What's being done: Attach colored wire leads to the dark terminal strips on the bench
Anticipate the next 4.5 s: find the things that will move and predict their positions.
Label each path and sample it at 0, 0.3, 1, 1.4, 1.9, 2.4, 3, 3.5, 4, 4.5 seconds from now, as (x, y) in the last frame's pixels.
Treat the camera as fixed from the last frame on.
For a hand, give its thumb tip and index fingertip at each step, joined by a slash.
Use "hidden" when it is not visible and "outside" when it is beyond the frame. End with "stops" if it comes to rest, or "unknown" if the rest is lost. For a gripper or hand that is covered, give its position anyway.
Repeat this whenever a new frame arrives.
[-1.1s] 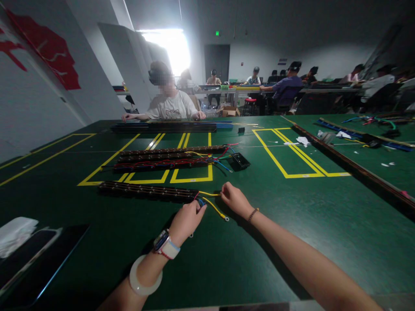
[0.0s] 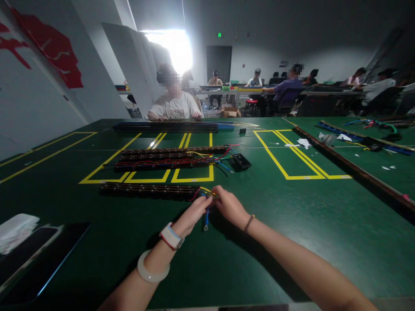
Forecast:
blue wire lead with ring terminal: (207, 213) (208, 214) (210, 216) (212, 218) (204, 217) (207, 215) (209, 211) (207, 217) (208, 208) (207, 200)
yellow-green wire lead with ring terminal: (205, 193) (207, 195) (210, 199) (213, 202) (209, 208) (211, 214) (198, 186) (178, 188) (187, 188) (187, 188)
left hand: (213, 200)/(215, 202) (209, 193)/(216, 194) (213, 192)/(216, 198) (212, 194)/(217, 199) (211, 195)/(215, 202) (213, 195)/(218, 197) (212, 200)/(215, 198) (209, 198)/(213, 194) (217, 201)/(220, 197) (212, 202)/(211, 211)
right hand: (218, 202)/(213, 195) (215, 206)/(205, 193) (212, 208)/(217, 205) (222, 207)/(227, 212) (224, 183)/(229, 184) (220, 204)/(214, 200) (203, 190)/(202, 188) (182, 193)/(184, 189) (219, 190)/(224, 189) (218, 193)/(224, 192)

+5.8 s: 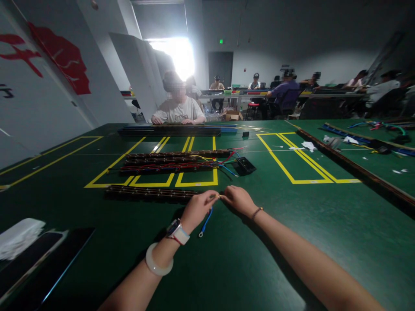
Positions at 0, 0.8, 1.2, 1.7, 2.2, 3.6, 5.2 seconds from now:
blue wire lead with ring terminal: (209, 217) (211, 206) (214, 218) hidden hidden (217, 213) hidden
yellow-green wire lead with ring terminal: hidden (213, 201) hidden hidden hidden (218, 215) (183, 190)
yellow wire lead with red tip: (219, 196) (215, 196) (212, 193) (210, 192) (208, 189) (213, 188) (213, 188)
left hand: (217, 198)/(219, 196) (215, 208)/(210, 214) (218, 198)/(220, 205) (221, 195)/(221, 198) (220, 198)/(220, 201) (219, 196)/(223, 196) unknown
right hand: (222, 198)/(227, 196) (219, 207)/(221, 201) (224, 202)/(222, 203) (222, 207)/(217, 200) (219, 211)/(220, 204) (223, 203)/(221, 199) (189, 191)/(193, 191)

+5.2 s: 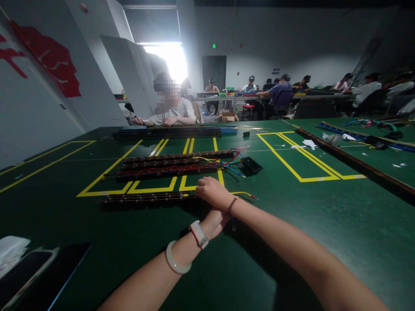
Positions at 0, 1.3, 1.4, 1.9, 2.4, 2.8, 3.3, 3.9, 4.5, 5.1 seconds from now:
blue wire lead with ring terminal: hidden (219, 205) (219, 205) (218, 219) (218, 219) (217, 211) (223, 222) (228, 225) (232, 228) (232, 226)
yellow-green wire lead with ring terminal: (190, 194) (196, 197) (196, 197) (193, 198) (207, 204) (220, 202) (221, 202) (224, 206) (229, 211) (230, 212)
yellow wire lead with red tip: (239, 193) (228, 196) (228, 196) (228, 198) (227, 199) (224, 198) (224, 200) (219, 199) (223, 203) (224, 203)
right hand: (196, 194)/(200, 195) (234, 197)/(234, 197) (234, 198)/(233, 197) (235, 201)/(232, 199) (233, 200)/(231, 199) (225, 207)/(228, 197) (231, 209)/(228, 206) (228, 218)/(225, 210) (232, 219)/(240, 217) (234, 211)/(236, 210)

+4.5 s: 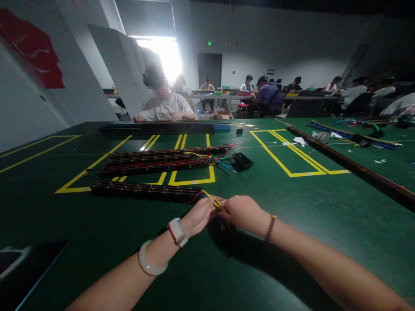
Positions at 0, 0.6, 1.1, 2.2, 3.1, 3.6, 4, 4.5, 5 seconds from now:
blue wire lead with ring terminal: (220, 222) (220, 220) (217, 220) (212, 214) (212, 218) (211, 209) (207, 199) (206, 212) (206, 212)
yellow-green wire lead with ring terminal: (217, 205) (219, 206) (221, 207) (216, 215) (175, 186) (186, 186) (186, 186) (186, 186) (181, 185)
yellow wire lead with red tip: (211, 197) (212, 197) (214, 199) (215, 189) stops
left hand: (216, 198)/(222, 200) (216, 199)/(221, 200) (215, 197)/(221, 200) (212, 194)/(219, 196) (216, 201)/(222, 191) (218, 201)/(222, 200) (212, 202)/(208, 213) (207, 193)/(200, 209) (199, 185)/(196, 198)
right hand: (220, 213)/(229, 211) (223, 205)/(225, 204) (231, 205)/(231, 206) (219, 209)/(213, 206) (181, 189)/(185, 189) (221, 192)/(220, 187) (223, 191)/(222, 191) (223, 192)/(222, 191) (224, 195)/(228, 194)

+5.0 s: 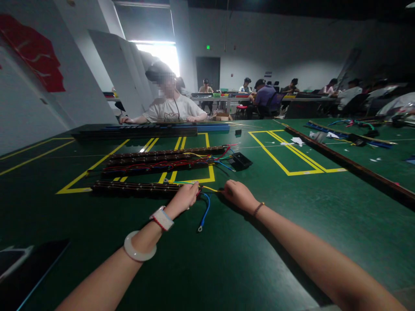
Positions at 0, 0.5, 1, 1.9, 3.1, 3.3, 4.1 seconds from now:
blue wire lead with ring terminal: (207, 209) (207, 209) (216, 207) (210, 207) (208, 217) (209, 216) (205, 214)
yellow-green wire lead with ring terminal: (182, 183) (214, 205) (219, 200) (220, 197) (217, 211) (214, 201) (210, 211)
yellow wire lead with red tip: (214, 190) (215, 191) (216, 190) (214, 190) (205, 192) (206, 193) (214, 183)
left hand: (200, 184)/(196, 197) (211, 200)/(206, 204) (215, 198)/(216, 204) (217, 196)/(220, 194) (213, 195)/(214, 198) (212, 193)/(216, 196) (210, 192)/(219, 197)
right hand: (224, 193)/(228, 193) (225, 193)/(226, 192) (222, 191)/(224, 192) (219, 188)/(219, 190) (213, 206)/(217, 196) (217, 211)/(218, 200) (224, 180)/(223, 175)

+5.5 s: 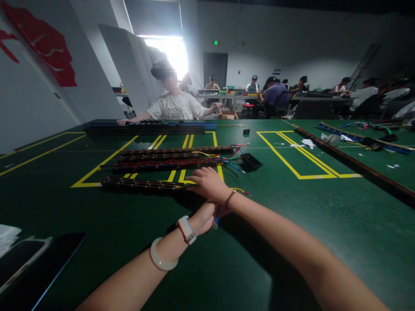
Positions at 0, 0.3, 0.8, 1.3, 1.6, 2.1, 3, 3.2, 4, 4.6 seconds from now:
blue wire lead with ring terminal: (217, 216) (218, 212) (217, 213) (215, 197) (216, 210) (217, 213) (217, 213) (214, 222) (215, 223) hidden
yellow-green wire lead with ring terminal: (188, 182) (195, 185) (195, 185) (195, 185) (195, 185) (196, 183) (221, 204) (230, 203) (231, 204) hidden
yellow wire lead with red tip: (236, 188) (236, 188) (220, 189) (220, 189) (220, 189) (221, 189) (224, 189) stops
left hand: (226, 203)/(231, 195) (225, 203)/(230, 199) (223, 202)/(223, 209) (219, 208)/(215, 210) (221, 202)/(211, 212) (204, 181)/(202, 193) (219, 198)/(214, 199) (221, 200)/(217, 200) (221, 198)/(224, 200) (232, 206)/(231, 206)
right hand: (190, 188)/(191, 182) (223, 187)/(226, 187) (228, 196)/(228, 195) (229, 195)/(229, 195) (229, 195)/(229, 195) (232, 194)/(231, 195) (232, 195)/(231, 196) (231, 195)/(230, 194) (233, 199)/(229, 196) (235, 203)/(233, 202)

